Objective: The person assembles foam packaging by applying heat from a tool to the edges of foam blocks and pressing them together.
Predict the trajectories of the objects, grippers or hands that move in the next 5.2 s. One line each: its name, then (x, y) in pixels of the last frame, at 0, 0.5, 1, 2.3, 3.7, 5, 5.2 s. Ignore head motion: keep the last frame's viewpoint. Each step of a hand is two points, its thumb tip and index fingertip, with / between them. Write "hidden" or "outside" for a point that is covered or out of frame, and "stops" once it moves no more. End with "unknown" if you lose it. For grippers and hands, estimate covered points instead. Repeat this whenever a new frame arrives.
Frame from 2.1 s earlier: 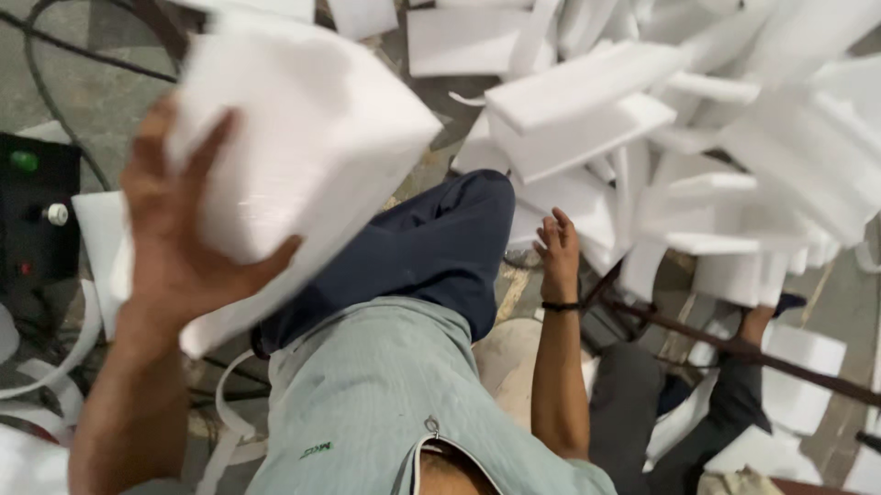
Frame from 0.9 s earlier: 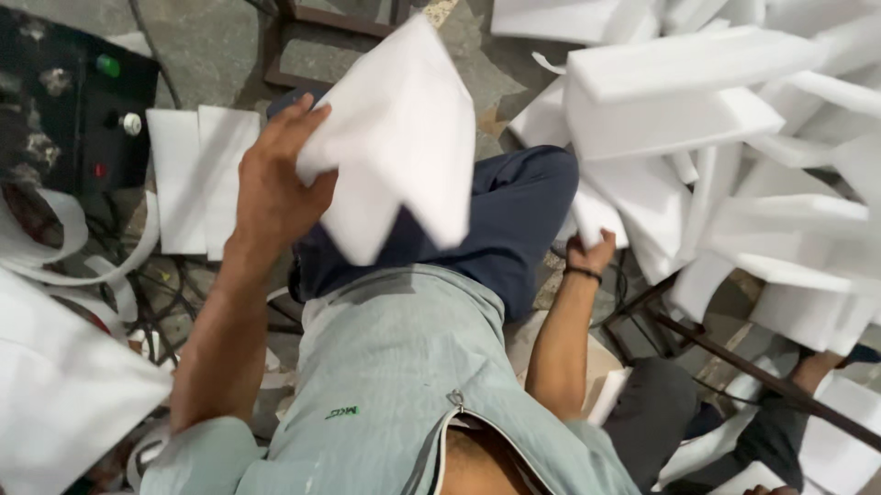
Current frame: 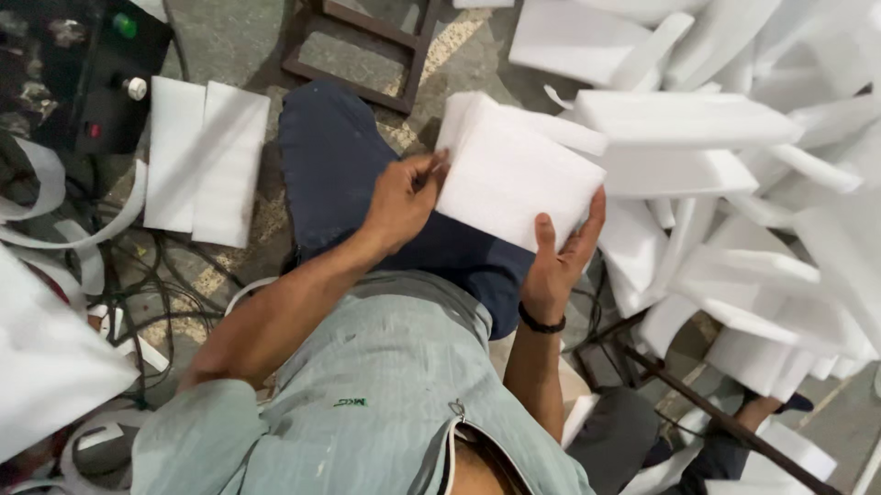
long white foam channel box: (482, 127) (484, 93) (497, 127) (525, 267) (593, 138) (554, 177) (514, 133)
small white foam end piece: (520, 182) (490, 150) (467, 53) (417, 237) (512, 80) (466, 150) (586, 194)
left hand: (448, 171)/(443, 146) (452, 206)/(514, 121) (462, 136)/(450, 6) (440, 251)/(428, 179) (379, 6)/outside (448, 209)/(476, 83) (385, 126)/(433, 14)
right hand: (545, 217)/(599, 187) (504, 177)/(554, 141) (527, 122)/(557, 92) (483, 214)/(506, 215) (599, 24)/(594, 61) (633, 90)/(616, 119) (657, 122)/(623, 135)

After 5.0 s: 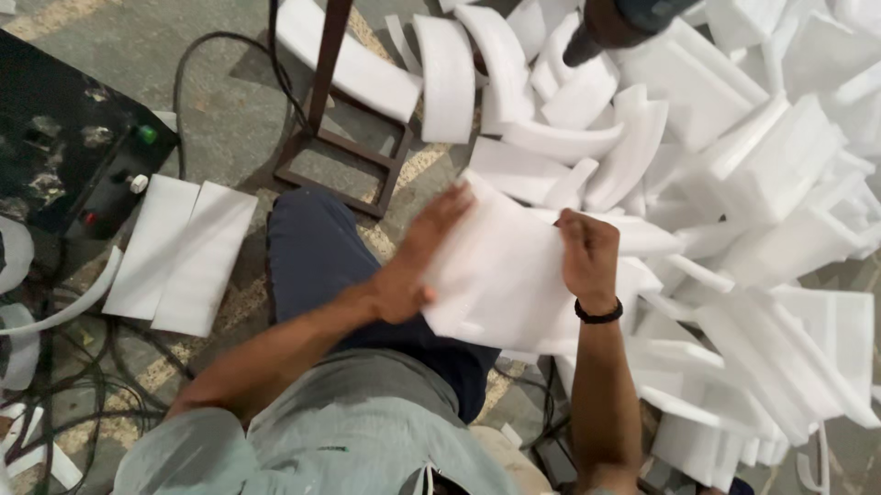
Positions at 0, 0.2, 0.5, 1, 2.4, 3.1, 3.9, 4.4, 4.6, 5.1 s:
long white foam channel box: (516, 275) (481, 242) (451, 322) (361, 332) (361, 336) (402, 207) (422, 168) (368, 274) (361, 272) (379, 240)
small white foam end piece: (452, 247) (538, 291) (587, 333) (518, 345) (504, 357) (548, 192) (558, 170) (495, 263) (487, 275) (512, 271)
left hand: (438, 290)/(462, 200) (401, 221)/(437, 154) (472, 289)/(488, 248) (452, 316)/(475, 259) (462, 342)/(489, 306) (500, 156)/(518, 137) (518, 131)/(526, 110) (452, 219)/(459, 208) (445, 228)/(444, 203) (410, 315)/(487, 236)
right hand: (570, 218)/(559, 238) (588, 242)/(565, 250) (566, 267)/(525, 254) (526, 317)/(504, 276) (524, 331)/(508, 293) (564, 135)/(532, 110) (575, 102)/(552, 80) (517, 307)/(487, 197) (486, 327)/(477, 221) (522, 238)/(491, 220)

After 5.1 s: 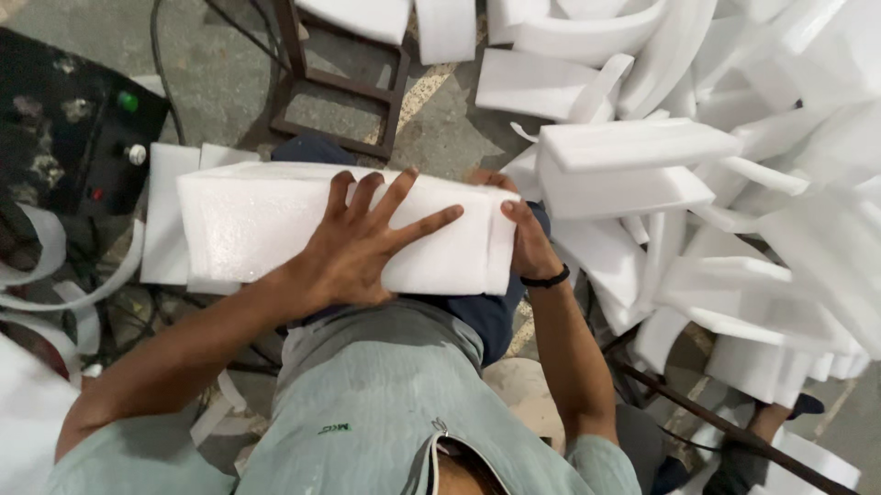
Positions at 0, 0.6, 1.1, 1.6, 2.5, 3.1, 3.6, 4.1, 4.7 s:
long white foam channel box: (344, 231) (358, 154) (390, 110) (376, 171) (346, 252) (351, 248) (364, 220) (407, 105) (375, 140)
small white foam end piece: (501, 241) (533, 107) (564, 36) (530, 120) (506, 234) (515, 240) (523, 196) (571, 26) (536, 95)
left hand: (392, 306)/(461, 210) (419, 206)/(466, 79) (448, 140)/(490, 5) (434, 204)/(474, 94) (390, 287)/(455, 188) (413, 310)/(483, 229) (433, 268)/(493, 184) (486, 99)/outside (469, 171)/(505, 85)
right hand: (507, 204)/(473, 183) (544, 56)/(536, 44) outside (529, 72)/(507, 68) (482, 286)/(492, 191) (506, 241)/(495, 172) (521, 176)/(504, 143) outside (526, 38)/(499, 60)

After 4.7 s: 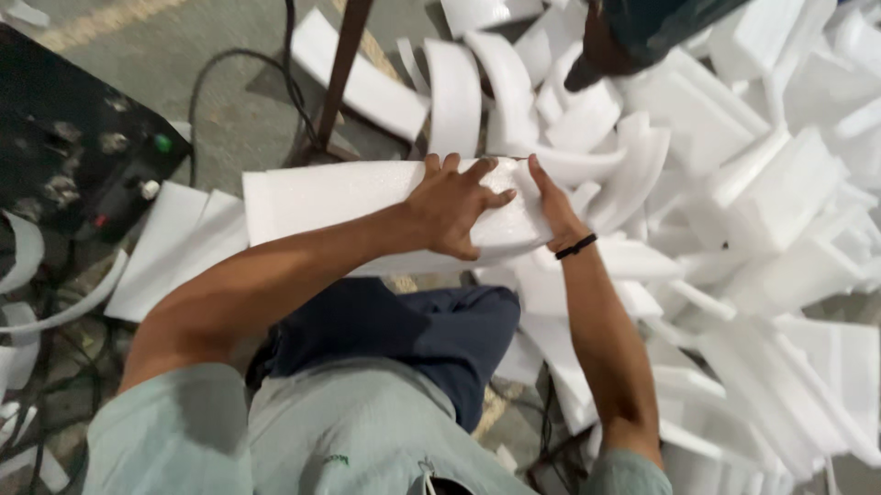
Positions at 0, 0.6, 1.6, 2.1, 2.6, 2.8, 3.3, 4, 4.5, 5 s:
long white foam channel box: (392, 217) (402, 300) (390, 337) (409, 311) (415, 220) (420, 196) (409, 195) (422, 289) (455, 317) (435, 291)
small white foam end piece: (533, 203) (540, 270) (509, 300) (540, 273) (563, 204) (563, 177) (551, 197) (556, 299) (584, 378) (565, 333)
left hand: (471, 257)/(511, 193) (437, 246)/(466, 219) (403, 331)/(446, 286) (424, 272)/(452, 246) (485, 187)/(477, 171) (483, 160)/(481, 139) (475, 170)/(487, 151) (478, 268)/(492, 239) (440, 232)/(428, 168) (338, 264)/(336, 222)
right hand: (530, 160)/(505, 171) (563, 369)/(557, 271) (494, 324)/(499, 279) (539, 275)/(513, 242) (538, 244)/(551, 210) (564, 178)/(557, 176) (531, 206)/(544, 141) (536, 349)/(550, 272) (570, 389)/(560, 352) (552, 348)/(540, 312)

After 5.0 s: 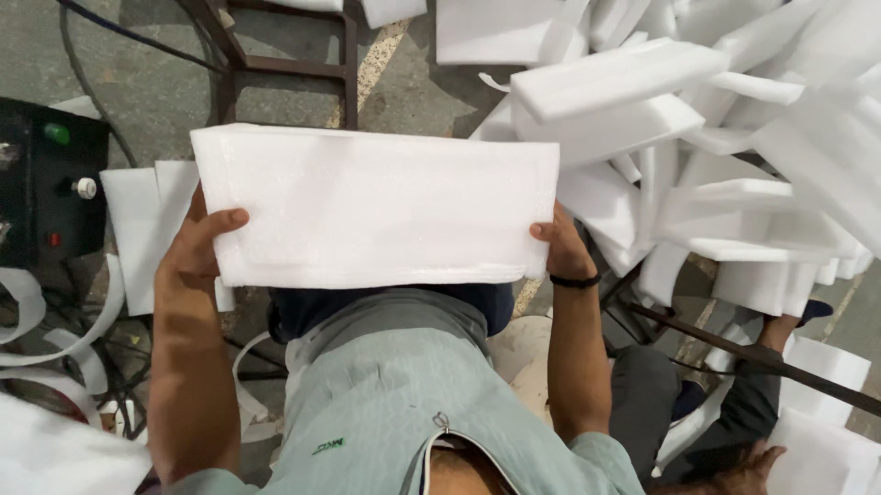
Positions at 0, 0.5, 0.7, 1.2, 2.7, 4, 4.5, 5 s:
long white foam channel box: (379, 206) (379, 215) (389, 214) (481, 247) (366, 284) (313, 135) (310, 58) (320, 195)
small white foam end piece: (545, 209) (565, 214) (577, 208) (597, 197) (524, 276) (467, 32) outside (461, 141)
left hand: (242, 218)/(233, 160) (234, 225)/(247, 185) (280, 243)/(254, 179) (378, 269)/(410, 259) (433, 286)/(407, 178) (378, 63)/(362, 32) outside (415, 149)/(387, 117)
right hand: (533, 230)/(520, 185) (561, 231)/(551, 184) (570, 236)/(570, 182) (604, 240)/(667, 155) (544, 186)/(494, 170) outside outside (475, 89)/(440, 88)

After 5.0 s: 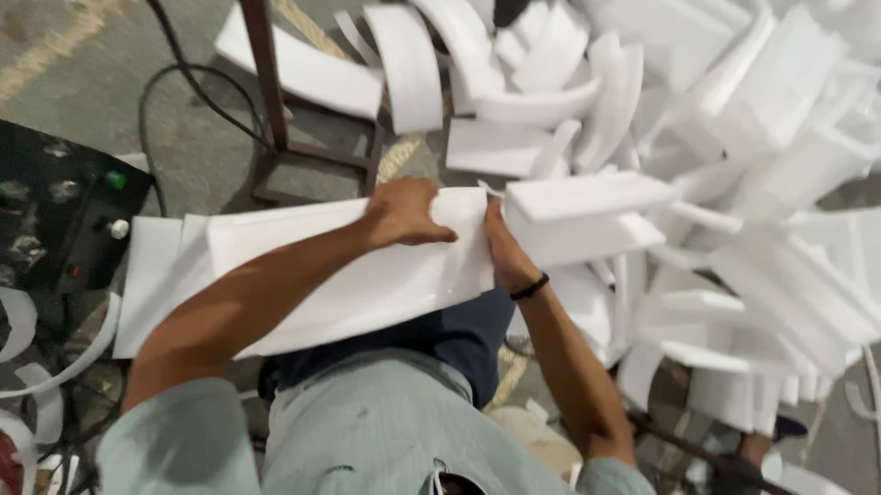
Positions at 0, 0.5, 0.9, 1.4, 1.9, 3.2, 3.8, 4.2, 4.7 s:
long white foam channel box: (358, 272) (410, 301) (478, 275) (423, 249) (412, 259) (445, 306) (445, 323) (448, 322) (478, 307)
small white foam end piece: (480, 241) (544, 288) (567, 411) (523, 362) (507, 349) (585, 405) (558, 357) (554, 358) (568, 342)
left hand: (446, 242)/(423, 217) (491, 268)/(472, 243) (478, 368)/(483, 366) (441, 336)/(434, 335) (423, 331)/(424, 321) (293, 245)/(339, 243) (350, 323)/(344, 262) (360, 325)/(353, 263) (400, 314)/(385, 255)
right hand: (496, 203)/(464, 201) (545, 345)/(559, 290) (600, 347)/(558, 316) (556, 351)/(502, 323) (497, 343)/(519, 304) (572, 403)/(635, 380) (549, 398)/(543, 369) (549, 394)/(535, 364) (580, 384)/(561, 344)

